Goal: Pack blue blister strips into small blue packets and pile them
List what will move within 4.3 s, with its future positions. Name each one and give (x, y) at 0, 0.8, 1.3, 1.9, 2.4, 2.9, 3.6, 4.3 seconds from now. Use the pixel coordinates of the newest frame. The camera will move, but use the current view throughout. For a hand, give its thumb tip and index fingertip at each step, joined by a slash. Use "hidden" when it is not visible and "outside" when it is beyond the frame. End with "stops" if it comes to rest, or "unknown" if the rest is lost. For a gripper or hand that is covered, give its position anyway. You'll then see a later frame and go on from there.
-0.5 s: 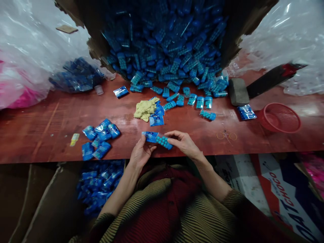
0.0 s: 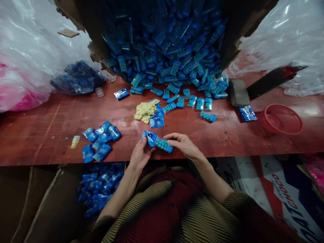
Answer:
blue blister strip: (164, 145) (167, 142) (165, 141) (164, 141) (163, 142) (155, 141) (156, 142) (158, 140)
left hand: (147, 136)/(148, 138) (147, 136)/(150, 141) (148, 136)/(151, 140) (147, 136)/(150, 140) (148, 136)/(149, 139) (154, 137)/(153, 138) (154, 135)/(157, 136) (156, 136)/(158, 135)
right hand: (166, 142)/(164, 138) (169, 140)/(167, 137) (169, 140)/(165, 136) (170, 141)/(163, 138) (169, 141)/(163, 138) (162, 145)/(158, 143) (160, 146)/(158, 138) (160, 145)/(159, 132)

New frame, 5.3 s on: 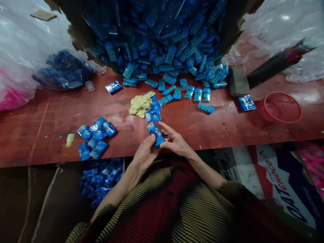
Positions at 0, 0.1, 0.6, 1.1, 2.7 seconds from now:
small blue printed packet: (155, 133) (155, 133) (154, 135) (153, 135) (115, 136)
blue blister strip: (157, 138) (158, 138) (158, 139) (157, 138) (122, 137)
left hand: (155, 134)/(162, 135) (156, 134)/(162, 135) (159, 138)/(163, 136) (158, 137)/(163, 135) (123, 138)/(128, 139)
right hand: (158, 145)/(156, 122) (159, 145)/(157, 121) (160, 144)/(157, 122) (160, 143)/(158, 122) (157, 143)/(152, 130)

